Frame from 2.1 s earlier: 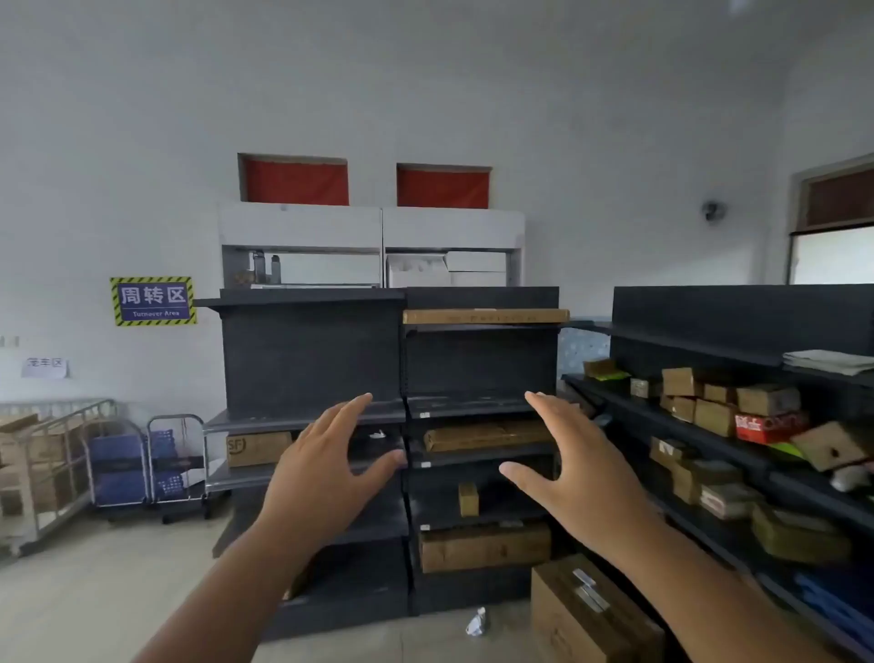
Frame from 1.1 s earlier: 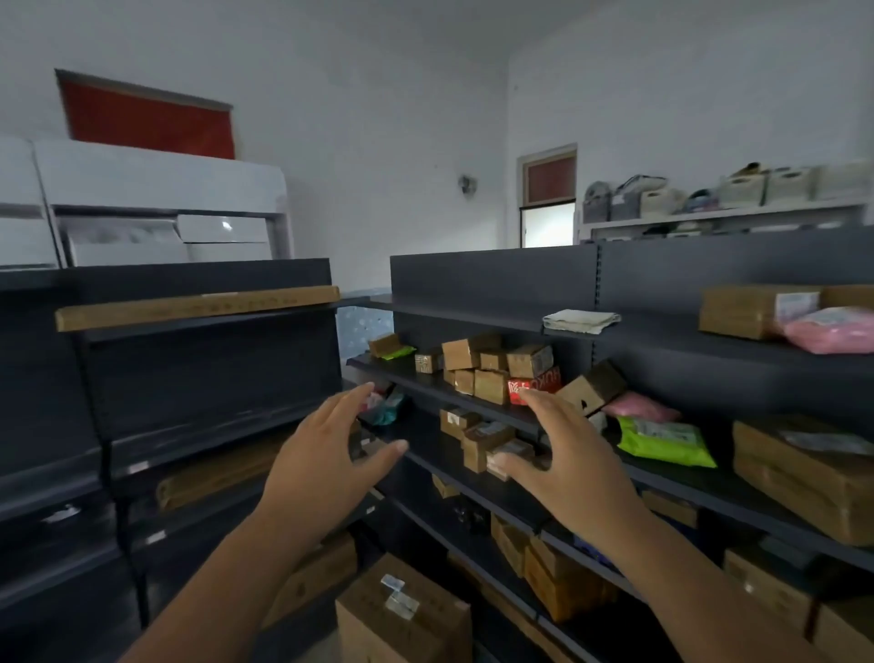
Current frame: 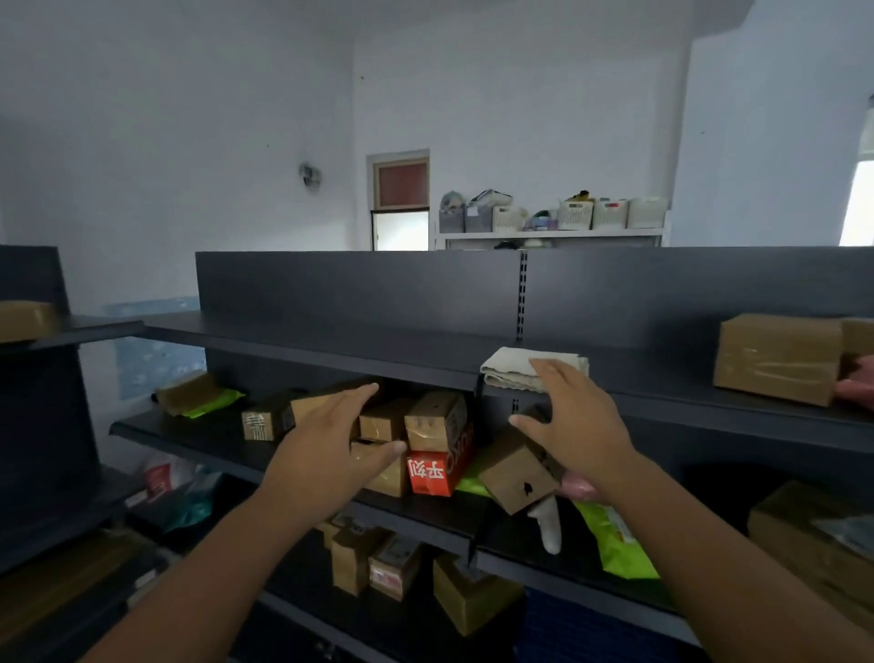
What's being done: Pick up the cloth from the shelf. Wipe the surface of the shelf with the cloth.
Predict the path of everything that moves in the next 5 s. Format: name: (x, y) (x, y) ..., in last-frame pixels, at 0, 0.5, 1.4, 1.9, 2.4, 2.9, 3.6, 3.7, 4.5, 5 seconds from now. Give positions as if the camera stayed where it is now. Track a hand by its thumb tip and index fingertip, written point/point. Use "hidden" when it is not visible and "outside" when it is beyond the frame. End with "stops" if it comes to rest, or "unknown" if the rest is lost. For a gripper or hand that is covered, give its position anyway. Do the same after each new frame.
folded off-white cloth: (533, 368) (536, 366) (187, 451) (11, 516) (99, 485) (102, 476) outside outside outside outside
left hand: (401, 438)/(375, 375) (409, 415)/(396, 377) (1, 579)/outside outside outside outside outside outside outside outside
right hand: (510, 413)/(533, 356) (507, 380)/(508, 362) (200, 427)/(189, 428) (33, 484)/(30, 486) (105, 465)/(114, 465) (82, 492)/(91, 480) outside outside outside outside

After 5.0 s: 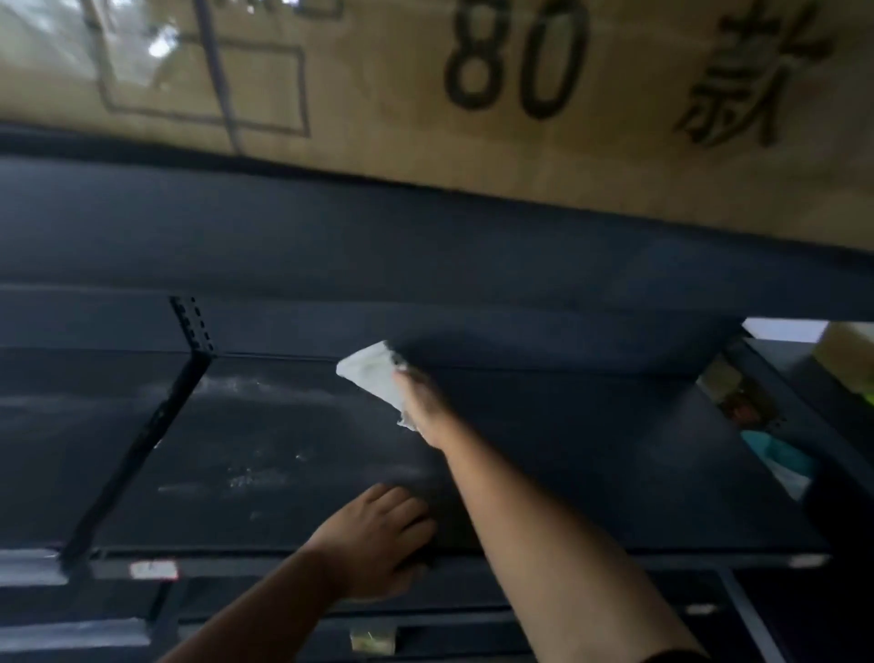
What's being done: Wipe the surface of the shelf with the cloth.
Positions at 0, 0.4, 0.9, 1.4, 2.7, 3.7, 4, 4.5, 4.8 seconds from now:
folded off-white cloth: (382, 379) (696, 407) (688, 402) (448, 385) (296, 463) (438, 408) (283, 407) (438, 369) (491, 383)
left hand: (421, 574)/(427, 533) (423, 581)/(431, 534) (418, 578)/(430, 538) (412, 603)/(429, 545) (217, 550)/(221, 531) (225, 554)/(230, 523) (226, 551)/(227, 518) (225, 545)/(225, 521) (221, 561)/(221, 530)
right hand: (391, 372)/(381, 384) (734, 388)/(703, 390) (656, 398)/(656, 399) (443, 379)/(433, 381) (252, 469)/(264, 463) (396, 415)/(401, 420) (240, 409)/(247, 415) (453, 354)/(441, 358) (474, 369)/(483, 373)

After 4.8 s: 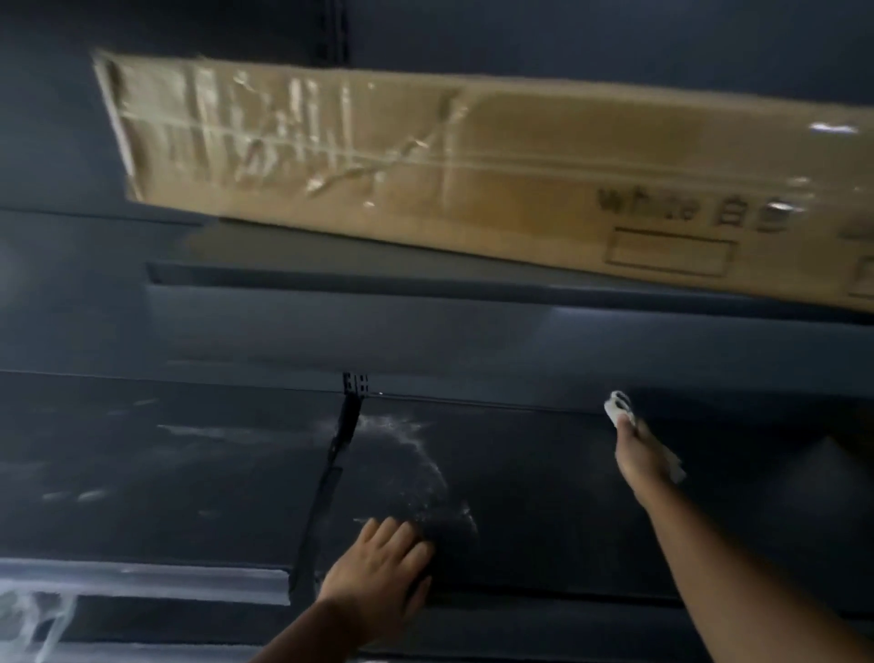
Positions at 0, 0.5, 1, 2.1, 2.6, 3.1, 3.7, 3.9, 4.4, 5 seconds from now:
folded off-white cloth: (639, 432) (420, 413) (382, 407) (308, 436) (450, 442) (371, 508) (148, 467) (189, 447) (316, 452) (113, 391)
left hand: (428, 592)/(422, 563) (350, 593)/(349, 578) (246, 565)/(255, 552) (246, 552)/(245, 545) (244, 548)/(247, 534) (228, 561)/(233, 552) outside outside outside outside
right hand: (625, 418)/(624, 422) (384, 411)/(393, 413) (406, 381)/(402, 388) (276, 422)/(272, 429) (462, 421)/(453, 418) (322, 504)/(339, 489) (117, 460)/(133, 458) (201, 434)/(208, 430) (298, 435)/(322, 432) (120, 380)/(113, 386)

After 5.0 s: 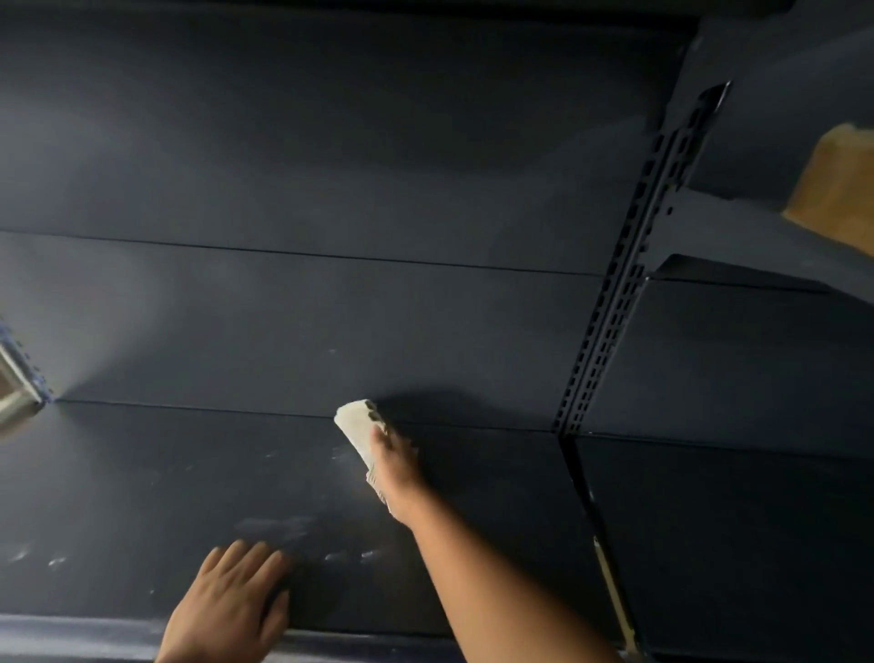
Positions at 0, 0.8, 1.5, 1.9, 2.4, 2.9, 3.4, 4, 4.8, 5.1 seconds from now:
folded off-white cloth: (365, 437) (524, 448) (379, 422) (547, 540) (235, 551) (248, 526) (448, 502) (156, 455) (309, 457) (164, 445)
left hand: (278, 604)/(280, 575) (281, 605)/(274, 576) (283, 606)/(278, 592) (274, 604)/(279, 605) (85, 561)/(104, 555) (49, 558)/(69, 557) (87, 570)/(94, 561) (83, 560)/(77, 568) (64, 575)/(58, 567) outside
right hand: (374, 426)/(359, 431) (493, 441)/(498, 443) (401, 394)/(390, 401) (535, 531)/(548, 527) (177, 559)/(201, 535) (286, 490)/(270, 497) (418, 478)/(430, 485) (169, 453)/(158, 455) (268, 444)/(285, 445) (113, 448)/(143, 436)

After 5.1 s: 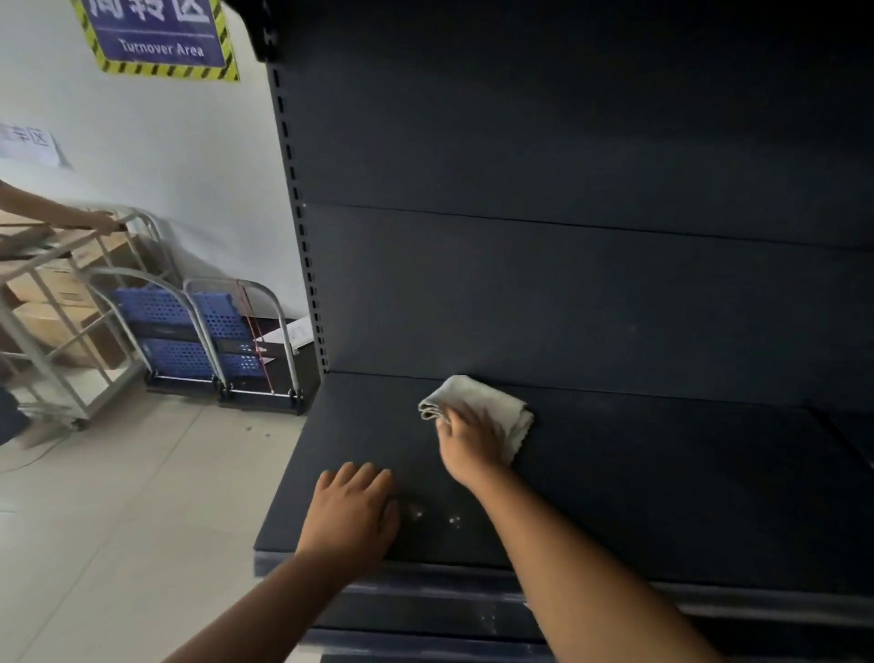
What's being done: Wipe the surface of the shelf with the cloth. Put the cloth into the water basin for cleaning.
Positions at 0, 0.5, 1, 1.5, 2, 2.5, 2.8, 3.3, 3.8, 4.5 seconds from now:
folded off-white cloth: (478, 414) (481, 415) (618, 506) (330, 461) (481, 434) (255, 468) (238, 448) (393, 415) (133, 515) outside
left hand: (393, 506)/(387, 499) (373, 496)/(369, 499) (371, 502)/(365, 503) (326, 508)/(323, 506) (310, 505)/(306, 505) (197, 450)/(203, 449) (155, 409)/(165, 414) (206, 456)/(218, 429) (145, 573)/(155, 559) outside
right hand: (442, 416)/(443, 405) (507, 398)/(492, 397) (576, 494)/(574, 476) (345, 461)/(326, 457) (484, 422)/(485, 422) (200, 479)/(213, 462) (277, 409)/(269, 420) (358, 413)/(372, 410) (174, 454)/(162, 467) outside

